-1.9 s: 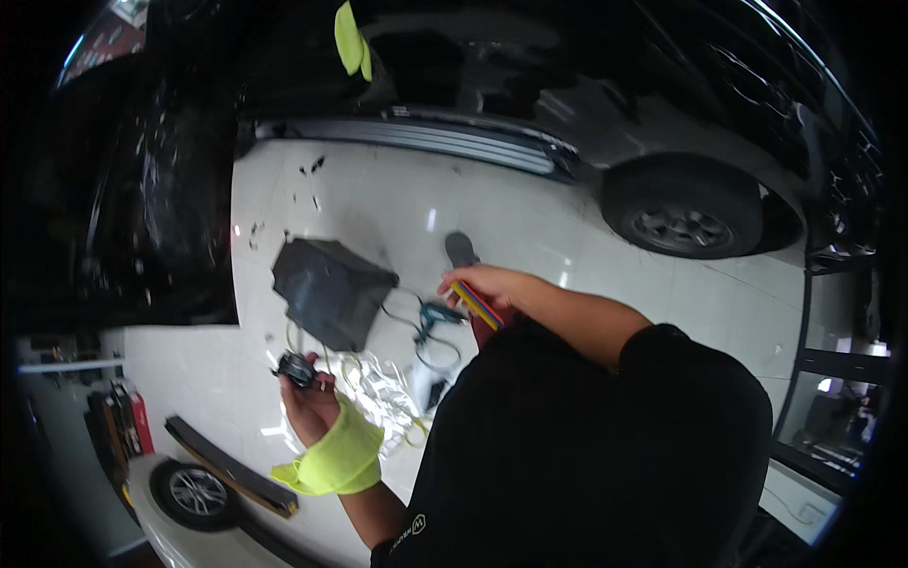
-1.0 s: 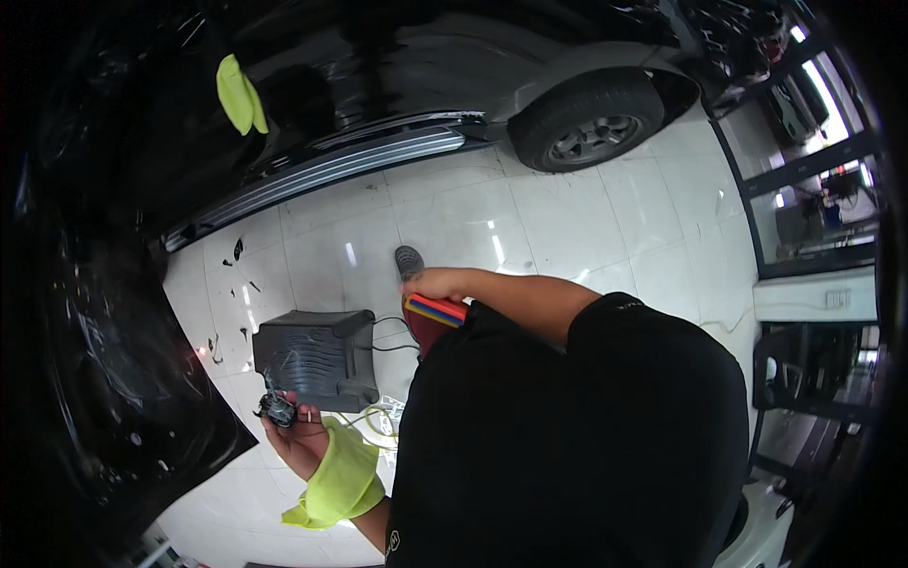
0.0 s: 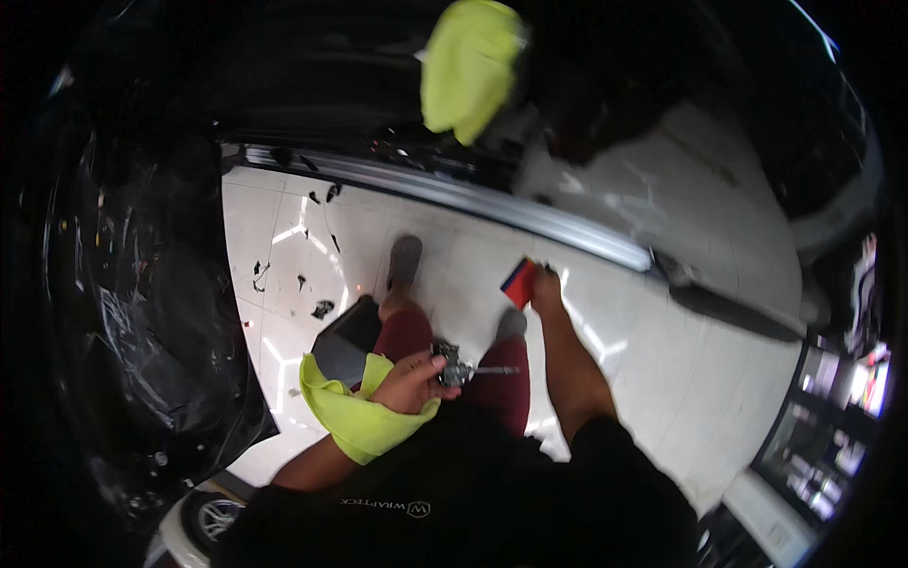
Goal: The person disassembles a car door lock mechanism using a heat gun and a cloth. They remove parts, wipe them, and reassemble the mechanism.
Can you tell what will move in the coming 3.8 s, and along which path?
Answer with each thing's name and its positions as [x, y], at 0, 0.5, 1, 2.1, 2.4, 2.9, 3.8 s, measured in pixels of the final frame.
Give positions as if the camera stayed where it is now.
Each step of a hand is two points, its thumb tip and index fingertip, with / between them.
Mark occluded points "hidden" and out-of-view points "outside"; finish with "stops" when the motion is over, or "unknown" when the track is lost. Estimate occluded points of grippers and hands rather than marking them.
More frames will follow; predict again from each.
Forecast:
car door lock cylinder with black cap and rod: [451, 365] [380, 309] [384, 312] [498, 292] [524, 287] [500, 299] [410, 254]
teal Makita heat gun: [493, 425] [493, 425] [493, 425] [498, 378] [483, 366] [480, 380] [393, 432]
neon yellow microfiber cloth: [362, 415] [318, 328] [326, 321] [360, 321] stops
bunch of red and yellow squeegees with a knife: [521, 283] [534, 210] [506, 193] stops
left hand: [438, 358]/[454, 357] [371, 298]/[387, 300] [372, 302]/[390, 307] [495, 285]/[505, 292] [527, 277]/[528, 283] [487, 304]/[496, 297] [388, 237]/[420, 251]
right hand: [534, 263]/[529, 262] [546, 205]/[555, 210] [340, 361]/[350, 333] [490, 400]/[500, 396] [461, 379]/[476, 379] [467, 390]/[472, 393] [357, 432]/[388, 412]

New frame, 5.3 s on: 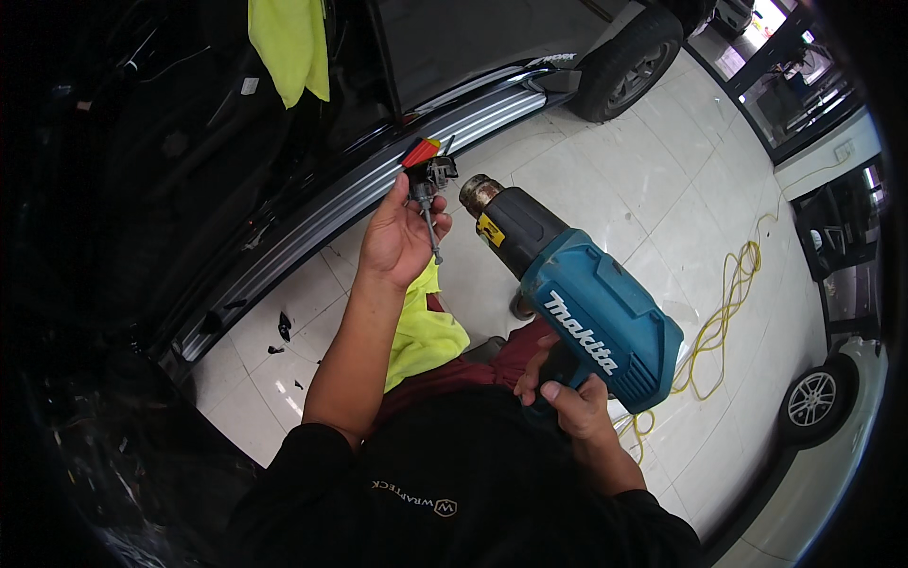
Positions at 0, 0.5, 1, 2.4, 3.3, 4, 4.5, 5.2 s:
car door lock cylinder with black cap and rod: [428, 175] [430, 175] [434, 177] [468, 208] [467, 185] [468, 183] [469, 182] [459, 176]
teal Makita heat gun: [582, 295] [583, 293] [582, 294] [582, 283] [568, 314] [580, 306] [579, 311] [599, 294]
left hand: [392, 178]/[424, 173] [396, 175]/[428, 171] [398, 176]/[431, 175] [452, 227]/[469, 237] [460, 216]/[476, 225] [465, 215]/[477, 223] [463, 213]/[479, 225] [453, 208]/[470, 219]
right hand: [541, 389]/[542, 340] [543, 383]/[542, 338] [541, 382]/[541, 338] [557, 361]/[560, 327] [531, 377]/[531, 367] [536, 377]/[546, 335] [536, 380]/[543, 338] [560, 368]/[567, 328]

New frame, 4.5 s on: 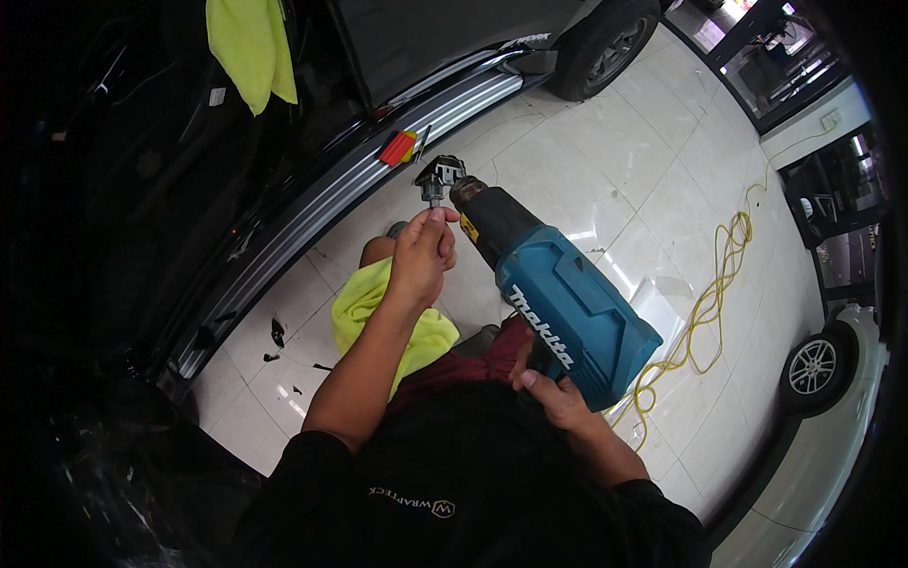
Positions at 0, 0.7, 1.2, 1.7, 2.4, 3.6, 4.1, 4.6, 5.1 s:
car door lock cylinder with black cap and rod: [440, 176] [429, 171] [484, 191] [528, 180] [549, 247] [534, 253] [540, 254] [533, 275] [527, 267]
teal Makita heat gun: [565, 298] [584, 280] [590, 289] [560, 308] [601, 286] [601, 286] hidden hidden hidden
left hand: [436, 209]/[454, 219] [426, 205]/[444, 214] [463, 209]/[483, 232] [517, 190]/[527, 210] [521, 258]/[539, 286] [506, 275]/[523, 297] [510, 277]/[528, 299] [496, 286]/[506, 307] [494, 281]/[505, 303]
right hand: [523, 376]/[527, 332] [546, 362]/[552, 320] [596, 307]/[600, 308] [576, 317]/[580, 315] [587, 241]/[563, 213] [552, 255]/[535, 219] [556, 254]/[544, 221] [553, 248]/[533, 241] [544, 259]/[532, 249]

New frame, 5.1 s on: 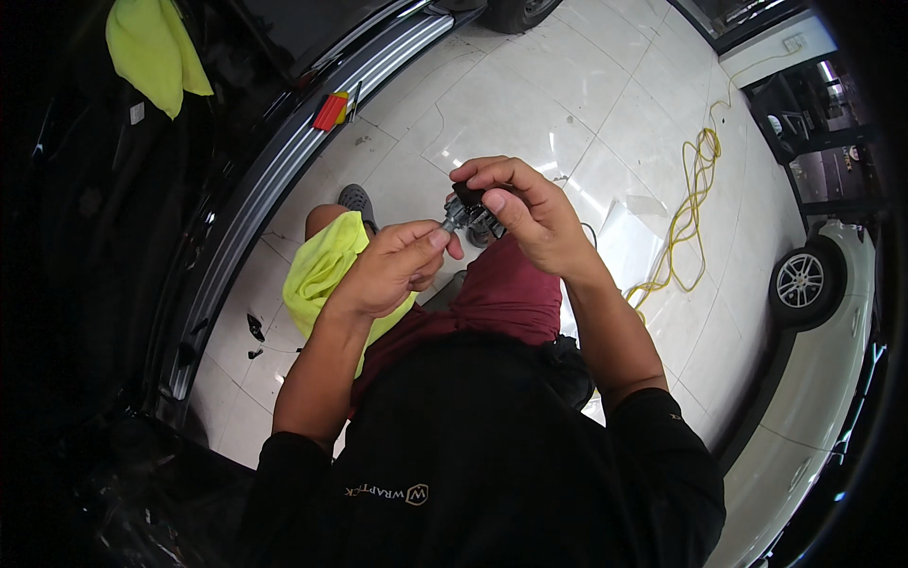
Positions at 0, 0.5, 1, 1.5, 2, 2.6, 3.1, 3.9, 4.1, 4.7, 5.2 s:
car door lock cylinder with black cap and rod: [471, 210] [462, 211] [464, 210] [464, 203] [459, 191] [457, 195] [459, 201] [431, 207] [429, 209] [417, 203] [367, 205]
left hand: [438, 231]/[455, 253] [438, 232]/[453, 254] [435, 229]/[450, 252] [431, 229]/[449, 252] [431, 222]/[450, 242] [434, 229]/[454, 247] [429, 228]/[452, 246] [399, 215]/[408, 180] [395, 222]/[411, 181] [425, 228]/[405, 189] [338, 214]/[370, 207]
right hand: [488, 198]/[473, 189] [462, 198]/[463, 187] [467, 187]/[458, 177] [483, 169]/[451, 181] [487, 179]/[453, 158] [476, 183]/[446, 170] [494, 191]/[448, 163] [445, 247]/[444, 176] [438, 251]/[444, 169] [427, 239]/[426, 166] [471, 138]/[470, 105]

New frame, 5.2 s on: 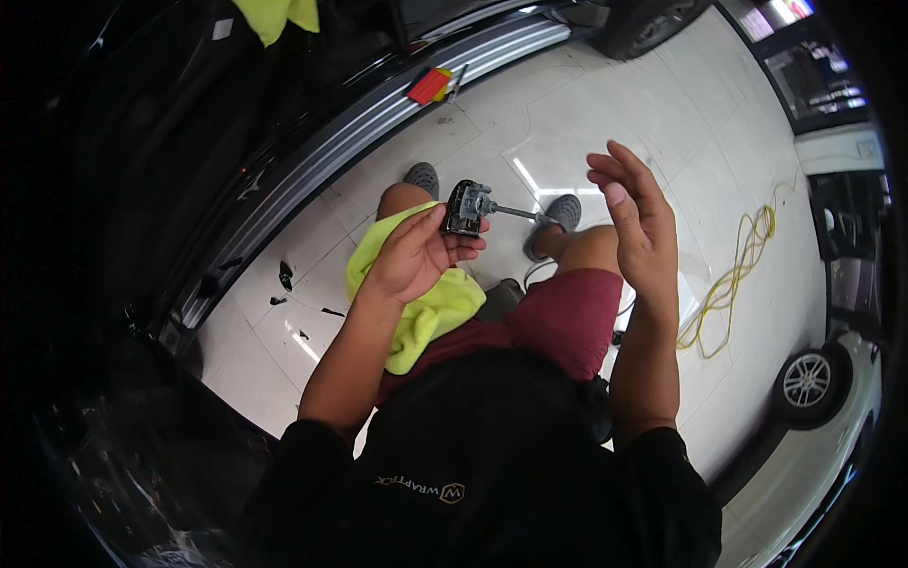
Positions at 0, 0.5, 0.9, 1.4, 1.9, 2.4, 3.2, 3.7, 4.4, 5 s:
car door lock cylinder with black cap and rod: [468, 207] [429, 179] [500, 164] [575, 171] [511, 166] [473, 137] [330, 186] [320, 168] stops
neon yellow microfiber cloth: [418, 298] [418, 298] [418, 298] [418, 298] [418, 298] [413, 267] [471, 309] [491, 291] [490, 306] [524, 218]
left hand: [436, 207]/[471, 210] [395, 172]/[432, 167] [479, 140]/[496, 159] [555, 213]/[555, 191] [490, 148]/[483, 144] [434, 118]/[429, 116] [310, 164]/[308, 165] [312, 159]/[309, 163] [323, 169]/[312, 161] [511, 198]/[535, 185]
right hand: [609, 186]/[609, 147] [513, 182]/[506, 162] [542, 191]/[531, 193] [560, 189]/[553, 188] [610, 203]/[591, 195] [431, 322]/[436, 315] [558, 274]/[532, 278] [580, 255]/[545, 251] [531, 281]/[503, 276] [519, 138]/[504, 127]

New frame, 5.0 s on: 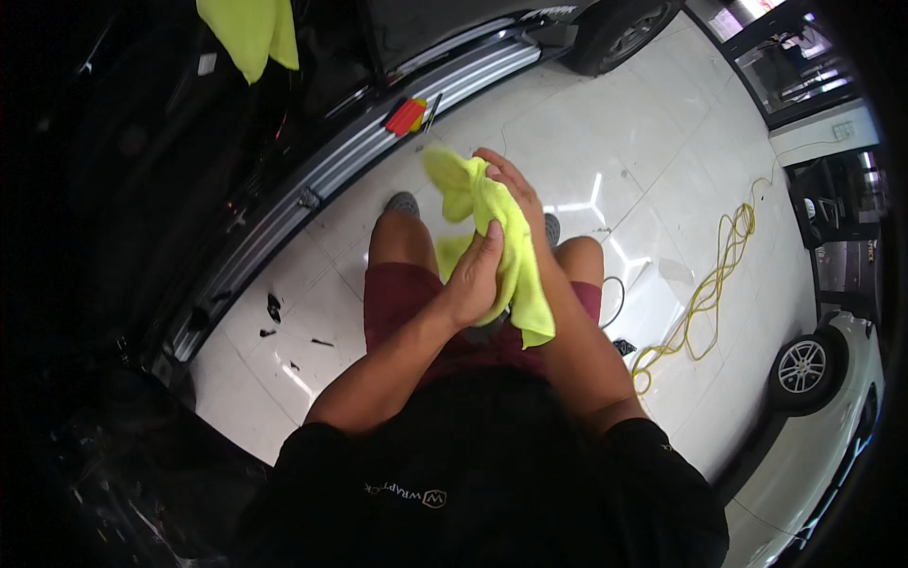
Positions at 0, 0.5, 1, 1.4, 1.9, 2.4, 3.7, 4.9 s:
car door lock cylinder with black cap and rod: [308, 199] [308, 199] [308, 199] [308, 199] [308, 199] [308, 199] [299, 226] [434, 213]
teal Makita heat gun: [597, 268] [597, 268] [597, 268] [597, 268] [597, 268] hidden [583, 310] [695, 191]
neon yellow microfiber cloth: [499, 241] [547, 239] [457, 267] [397, 310] [445, 260] [411, 332] stops
left hand: [485, 223]/[508, 210] [588, 361]/[606, 313] [479, 271]/[476, 247] [365, 311]/[372, 306] [455, 269]/[440, 241] [301, 273]/[295, 268] [271, 232]/[272, 237] [432, 180]/[421, 159]
right hand: [491, 167]/[477, 157] [597, 169]/[573, 169] [479, 212]/[462, 218] [420, 308]/[416, 295] [441, 208]/[442, 207] [526, 262]/[523, 249] [588, 324]/[590, 317] [777, 336]/[719, 340]

